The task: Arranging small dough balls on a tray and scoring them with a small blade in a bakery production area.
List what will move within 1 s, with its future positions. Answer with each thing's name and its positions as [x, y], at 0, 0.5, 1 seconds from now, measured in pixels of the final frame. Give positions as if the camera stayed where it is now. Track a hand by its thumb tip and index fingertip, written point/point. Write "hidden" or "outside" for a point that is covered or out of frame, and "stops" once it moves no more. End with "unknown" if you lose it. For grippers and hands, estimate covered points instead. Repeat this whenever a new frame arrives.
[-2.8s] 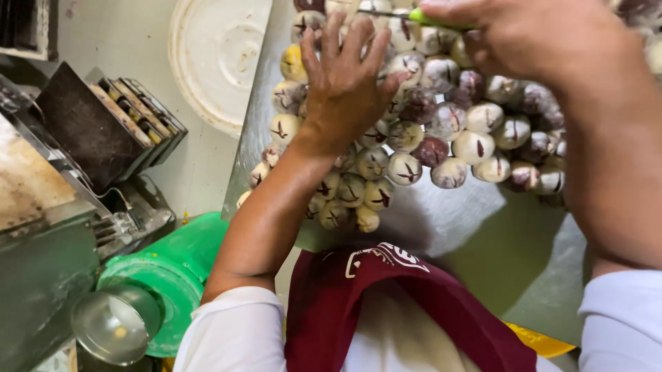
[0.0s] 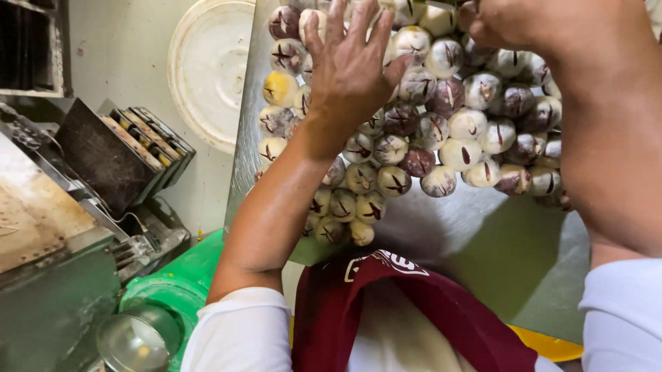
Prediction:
left hand: [406, 55]/[385, 11] [425, 64]/[408, 19] [454, 77]/[441, 28]

